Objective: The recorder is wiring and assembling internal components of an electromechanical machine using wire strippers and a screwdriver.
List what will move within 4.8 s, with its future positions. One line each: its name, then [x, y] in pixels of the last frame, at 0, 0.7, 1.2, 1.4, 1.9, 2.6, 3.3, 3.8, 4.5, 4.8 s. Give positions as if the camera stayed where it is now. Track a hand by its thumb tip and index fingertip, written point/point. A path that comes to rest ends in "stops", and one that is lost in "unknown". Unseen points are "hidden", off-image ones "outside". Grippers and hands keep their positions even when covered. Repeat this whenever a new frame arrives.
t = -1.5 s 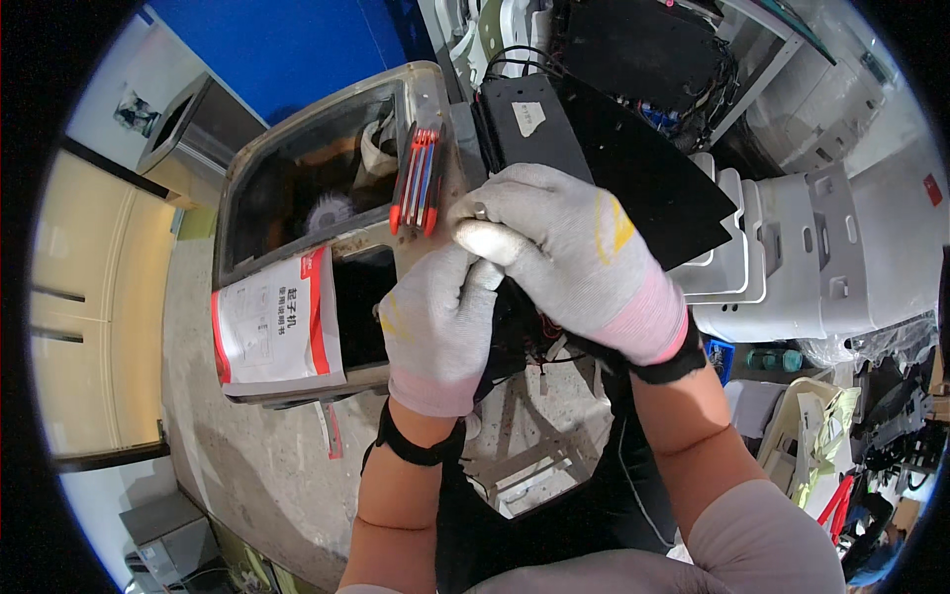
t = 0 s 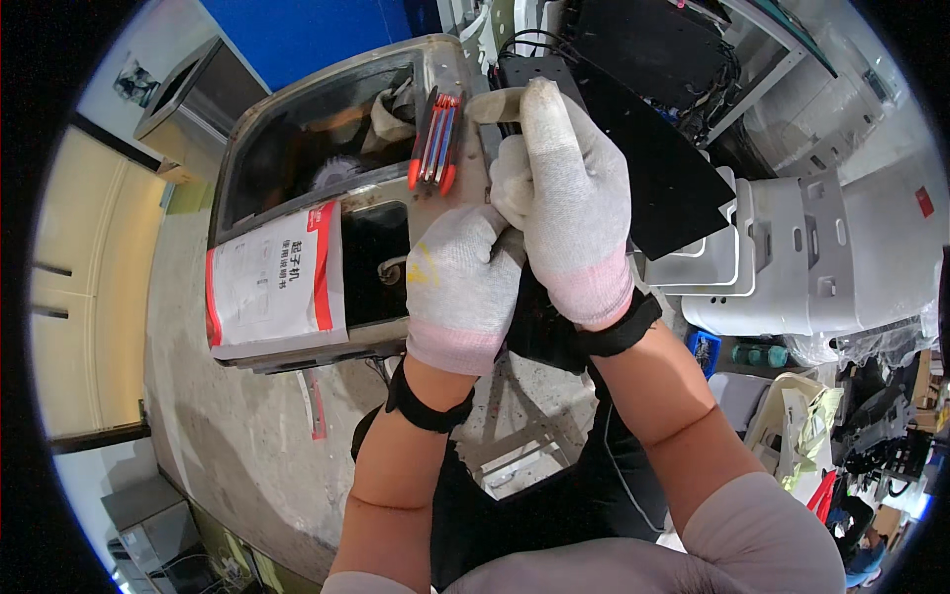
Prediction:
small metal socket wrench: hidden hidden hidden hidden [501, 183] [494, 173] [487, 162] [515, 155] stops
left hand: [512, 237]/[510, 223] [499, 236]/[486, 225] [500, 238]/[492, 219] [504, 238]/[496, 226] [507, 228]/[488, 222] [471, 188]/[451, 134] [503, 186]/[490, 163] [517, 177]/[523, 134] [520, 178]/[523, 150] [520, 181]/[519, 154]
right hand: [536, 90]/[474, 118] [485, 108]/[450, 150] [512, 127]/[474, 138] [509, 117]/[468, 134] [526, 124]/[507, 131] [501, 212]/[513, 192] [507, 217]/[512, 205] [512, 220]/[521, 196] [509, 226]/[516, 204] [502, 225]/[520, 213]

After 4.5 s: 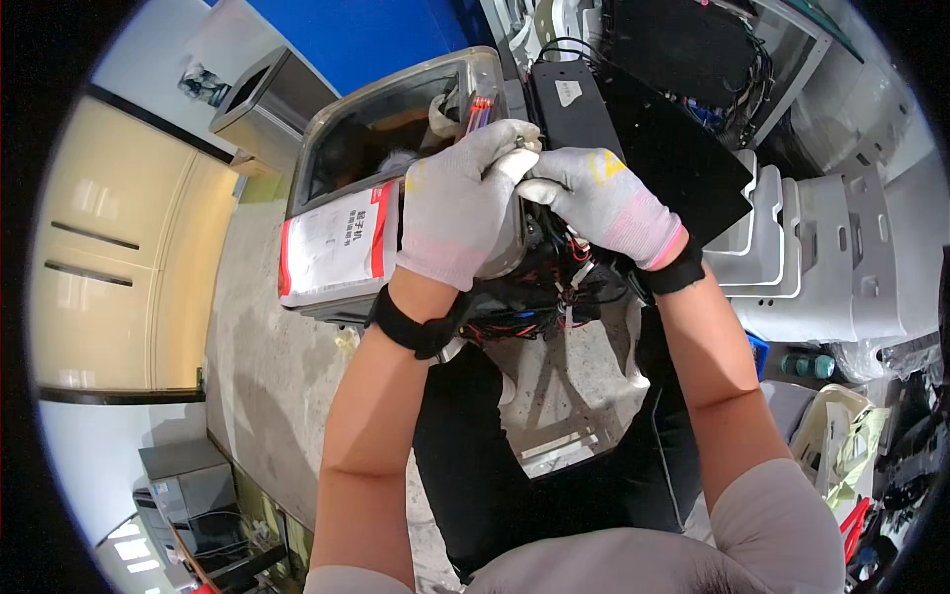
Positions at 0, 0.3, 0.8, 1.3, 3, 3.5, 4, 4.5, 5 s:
small metal socket wrench: [522, 144] [528, 142] [526, 148] [542, 163] [548, 173] hidden hidden hidden [514, 171]
left hand: [526, 155]/[529, 134] [529, 159]/[530, 139] [538, 162]/[521, 145] [546, 172]/[541, 149] [548, 197]/[538, 167] [542, 189]/[530, 166] [487, 99]/[562, 128] [494, 104]/[528, 123] [524, 188]/[532, 167]
right hand: [526, 197]/[535, 181] [526, 199]/[543, 191] [529, 204]/[535, 189] [532, 215]/[536, 194] [532, 233]/[539, 208] [527, 228]/[538, 209] [520, 228]/[533, 210] stops

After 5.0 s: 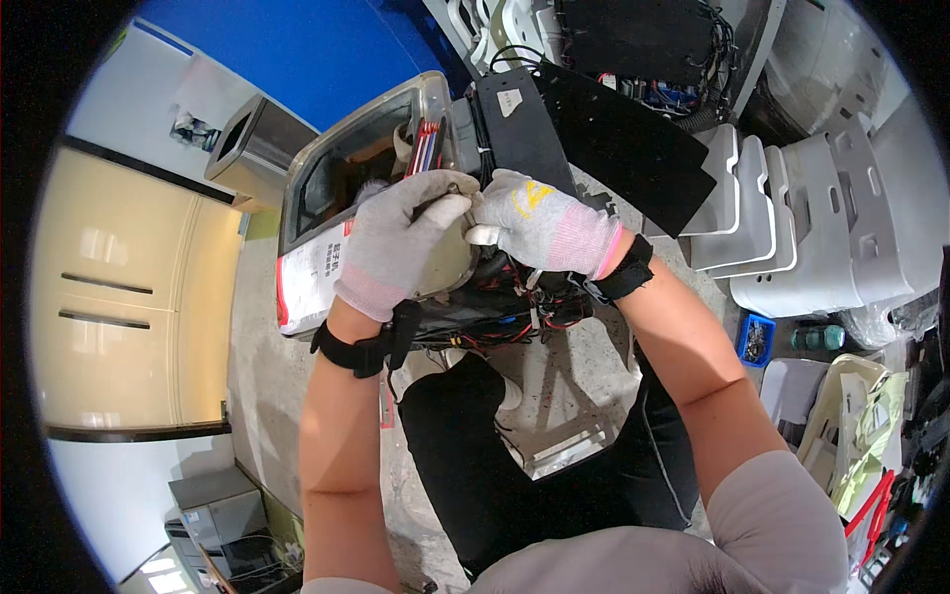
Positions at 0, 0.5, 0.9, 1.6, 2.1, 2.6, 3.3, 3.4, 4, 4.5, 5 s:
small metal socket wrench: [454, 190] [454, 188] [465, 188] [456, 195] hidden hidden [464, 175] [464, 175] [464, 178] [462, 189] [466, 172]
left hand: [457, 206]/[466, 184] [461, 201]/[461, 184] [462, 206]/[461, 185] [456, 208]/[453, 188] [470, 195]/[455, 183] [478, 190]/[464, 175] [476, 186]/[458, 183] [474, 186]/[454, 185] [476, 194]/[469, 171] [478, 193]/[458, 184] [479, 182]/[465, 160]
right hand: [472, 240]/[477, 223] [467, 242]/[468, 215] [471, 244]/[481, 225] [464, 243]/[480, 225] [473, 241]/[489, 222] [478, 233]/[489, 214] [474, 227]/[484, 211] [472, 227]/[478, 210] [475, 229]/[485, 213] [485, 229]/[487, 223] [473, 215]/[479, 197]

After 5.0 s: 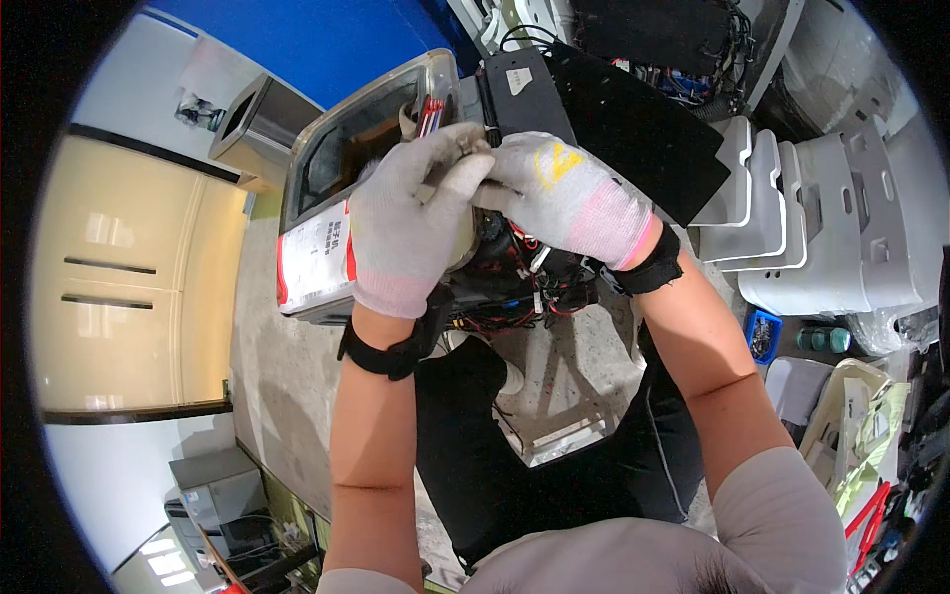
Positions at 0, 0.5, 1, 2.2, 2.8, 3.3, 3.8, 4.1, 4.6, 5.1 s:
small metal socket wrench: [471, 148] hidden hidden hidden hidden [425, 145] hidden hidden hidden hidden
left hand: [483, 159]/[469, 136] [472, 146]/[462, 133] [472, 148]/[460, 135] [444, 140]/[435, 131] [445, 144]/[424, 134] [450, 136]/[424, 130] [458, 132]/[441, 125] [460, 134]/[446, 132] [468, 127]/[449, 134] [461, 122]/[446, 134]
right hand: [477, 193]/[484, 175] [473, 185]/[486, 171] [473, 185]/[481, 169] [440, 175]/[442, 152] [411, 165]/[414, 144] [427, 156]/[434, 164] [430, 162]/[447, 138] [435, 153]/[447, 151] [435, 154]/[458, 143] [433, 149]/[460, 133]

